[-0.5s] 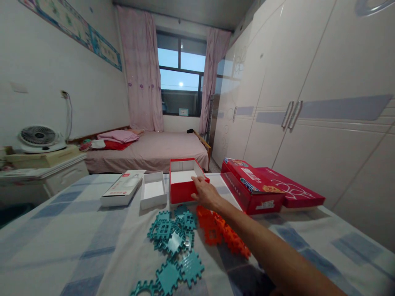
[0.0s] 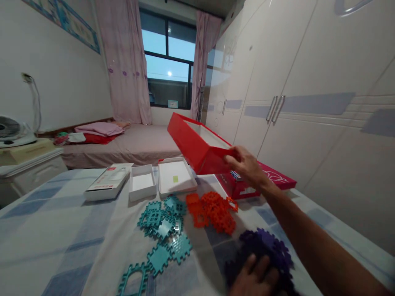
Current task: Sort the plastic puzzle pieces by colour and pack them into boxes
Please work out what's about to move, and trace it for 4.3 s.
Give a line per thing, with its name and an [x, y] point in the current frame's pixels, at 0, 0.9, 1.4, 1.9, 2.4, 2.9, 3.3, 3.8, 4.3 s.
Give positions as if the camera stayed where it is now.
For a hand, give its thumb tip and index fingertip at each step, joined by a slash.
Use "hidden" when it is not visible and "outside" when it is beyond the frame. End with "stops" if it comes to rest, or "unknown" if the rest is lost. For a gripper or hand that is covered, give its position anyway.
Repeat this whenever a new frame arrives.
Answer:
red open box with white interior: [201, 146] [341, 241] [327, 231] [325, 228] [322, 224] [320, 219] stops
left hand: outside/[283, 286] outside/[285, 294] outside/[285, 293] outside outside/[284, 288] outside/[283, 288] outside/[283, 285] [257, 292]/[258, 246] [250, 285]/[258, 245]
right hand: [227, 156]/[227, 157] outside [392, 257]/[386, 262] unknown

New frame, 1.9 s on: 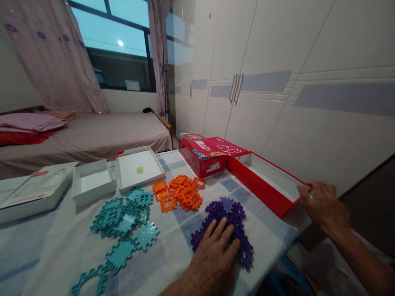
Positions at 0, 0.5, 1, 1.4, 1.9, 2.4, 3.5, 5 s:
bunch of purple puzzle pieces: [225, 214] [225, 214] [225, 214] [225, 214] [223, 217] [225, 211] [262, 170] [267, 178]
small bunch of purple puzzle pieces: hidden hidden hidden hidden hidden hidden [222, 211] [216, 224]
left hand: [240, 263]/[241, 243] [239, 260]/[239, 238] [238, 260]/[238, 238] [237, 259]/[238, 236] [220, 248]/[220, 213] [215, 245]/[219, 212] [215, 248]/[219, 213] [207, 238]/[207, 206]

